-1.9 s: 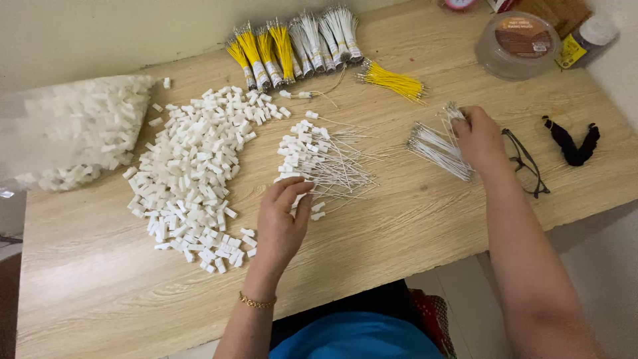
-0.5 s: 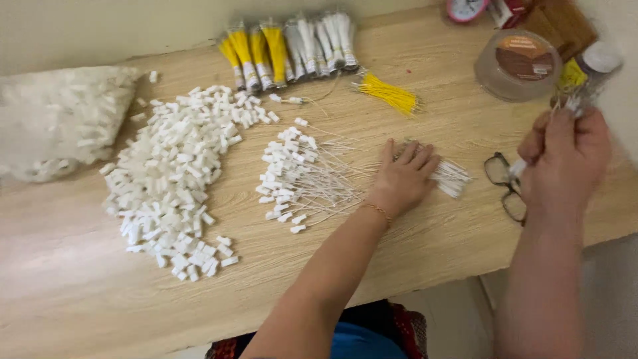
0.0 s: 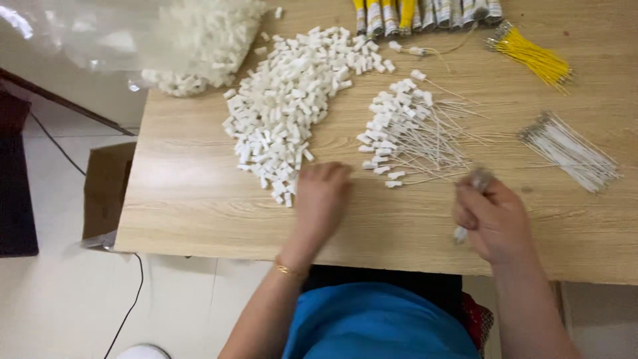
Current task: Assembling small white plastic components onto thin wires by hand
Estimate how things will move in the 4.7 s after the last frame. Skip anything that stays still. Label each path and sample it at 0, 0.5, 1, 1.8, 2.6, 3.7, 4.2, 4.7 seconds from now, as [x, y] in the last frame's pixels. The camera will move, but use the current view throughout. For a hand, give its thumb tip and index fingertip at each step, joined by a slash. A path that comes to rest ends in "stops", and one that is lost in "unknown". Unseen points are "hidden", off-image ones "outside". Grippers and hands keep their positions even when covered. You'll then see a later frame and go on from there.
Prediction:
bunch of thin white wires: [474, 197] [410, 190] [406, 182] [406, 178] [401, 181] [523, 138] [402, 181] [404, 175]
small white plastic connector: hidden hidden [375, 174] [370, 172] [376, 178] [363, 145] hidden hidden
left hand: [345, 182]/[350, 169] [319, 186]/[315, 182] [374, 179]/[372, 161] [359, 173]/[367, 163] [366, 176]/[374, 167] [365, 151]/[369, 142] [321, 192]/[312, 181] [349, 160]/[355, 152]
right hand: [459, 191]/[458, 188] [394, 179]/[399, 190] [389, 183]/[396, 183] [393, 181]/[399, 173] [388, 184]/[391, 175] [509, 132]/[501, 134] [383, 183]/[386, 187] [384, 174]/[385, 175]

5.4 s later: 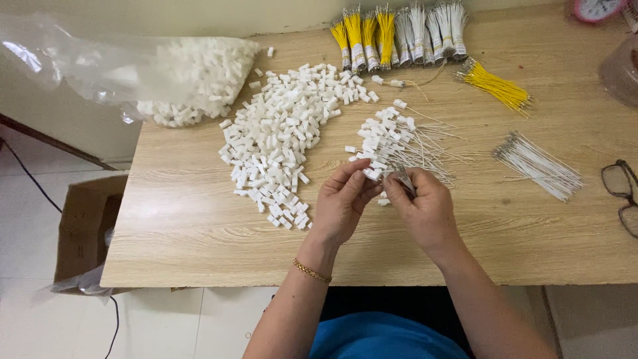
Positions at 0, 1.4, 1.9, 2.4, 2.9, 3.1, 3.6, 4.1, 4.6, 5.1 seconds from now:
bunch of thin white wires: [404, 182] [408, 161] [451, 154] [406, 176] [404, 175] [416, 175] [396, 179] [399, 179] [395, 178] [393, 183]
small white plastic connector: hidden hidden hidden [381, 172] [382, 176] [369, 175] [367, 169] [370, 171] [374, 171] [374, 176]
left hand: [362, 175]/[367, 163] [344, 177]/[339, 157] [322, 231]/[324, 221] [381, 173]/[381, 166] [377, 174]/[380, 170] [365, 172]/[370, 162] [356, 164]/[360, 162] [360, 163]/[363, 173] [366, 162]/[364, 173] [369, 163]/[364, 172]
right hand: [390, 179]/[394, 182] [404, 159]/[404, 168] [440, 149]/[434, 145] [390, 173]/[395, 185] [388, 177]/[391, 181] [396, 170]/[395, 175] [384, 177]/[388, 183] [387, 181]/[395, 177] [389, 182]/[390, 178] [391, 187]/[394, 178]

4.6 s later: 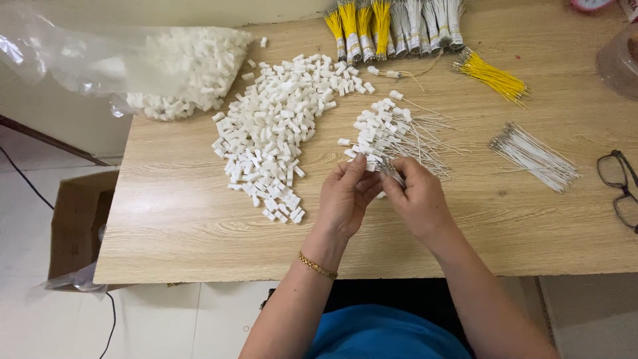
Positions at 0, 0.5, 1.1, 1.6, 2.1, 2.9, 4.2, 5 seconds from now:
bunch of thin white wires: [392, 172] [390, 176] [409, 164] [453, 152] [406, 178] [402, 169] [418, 168] [402, 174]
small white plastic connector: [371, 165] [371, 169] [378, 154] hidden hidden hidden hidden hidden
left hand: [363, 156]/[360, 167] [365, 156]/[361, 166] [383, 150]/[378, 151] [310, 172]/[310, 160] [302, 177]/[302, 176] [380, 164]/[382, 165] [366, 156]/[370, 151] [365, 158]/[369, 146]
right hand: [386, 175]/[387, 171] [387, 181]/[390, 171] [405, 163]/[405, 167] [442, 146]/[436, 154] [400, 165]/[389, 173] [390, 169]/[391, 174] [398, 168]/[400, 164] [387, 175]/[397, 181]

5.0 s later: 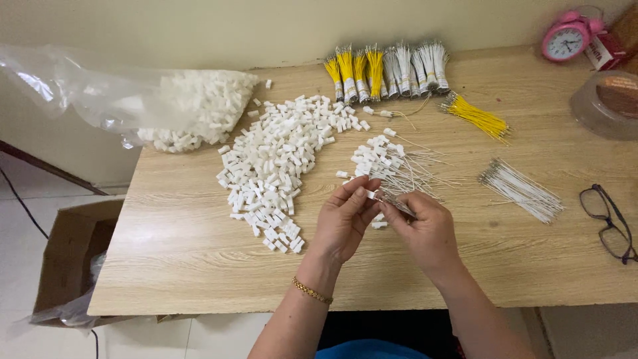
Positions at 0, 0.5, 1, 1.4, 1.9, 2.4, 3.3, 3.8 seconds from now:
bunch of thin white wires: [398, 204] [396, 204] [397, 207] [391, 211] [469, 178] [406, 218] [388, 195] [400, 184]
small white plastic connector: [371, 193] [375, 195] [377, 198] [375, 205] [367, 178] hidden hidden hidden
left hand: [363, 190]/[366, 179] [366, 192]/[368, 181] [370, 194]/[371, 183] [371, 199]/[371, 190] [365, 183]/[368, 178] [314, 238]/[311, 225] [337, 212]/[339, 199] [366, 180]/[371, 178]
right hand: [384, 205]/[393, 210] [381, 207]/[387, 209] [386, 207]/[393, 210] [383, 211]/[391, 220] [452, 166]/[438, 174] [401, 213]/[400, 220] [381, 193]/[380, 217] [385, 186]/[382, 186]

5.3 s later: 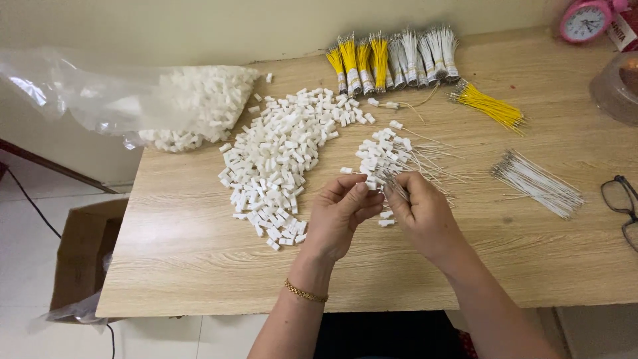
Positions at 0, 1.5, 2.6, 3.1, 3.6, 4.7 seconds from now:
bunch of thin white wires: [398, 189] [408, 200] [386, 205] [394, 203] [393, 202] [385, 209]
left hand: [362, 184]/[366, 179] [314, 230]/[312, 230] [363, 204]/[365, 194] [364, 206]/[367, 193] [364, 209]/[361, 193] [370, 214]/[370, 202]
right hand: [389, 191]/[392, 188] [402, 197]/[399, 211] [378, 203]/[376, 219] [376, 207]/[379, 204] [381, 206]/[382, 204] [377, 211]/[379, 207]

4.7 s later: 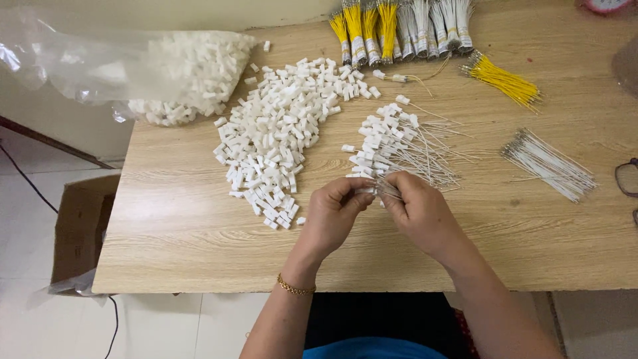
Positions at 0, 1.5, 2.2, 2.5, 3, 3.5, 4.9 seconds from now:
left hand: [374, 195]/[374, 182] [352, 194]/[354, 184] [367, 189]/[370, 184] [368, 190]/[373, 183] [352, 183]/[361, 175] [352, 183]/[359, 175] [364, 185]/[365, 177]
right hand: [381, 192]/[383, 188] [384, 182]/[384, 201] [378, 190]/[382, 199] [382, 191]/[381, 194] [385, 194]/[391, 195] stops

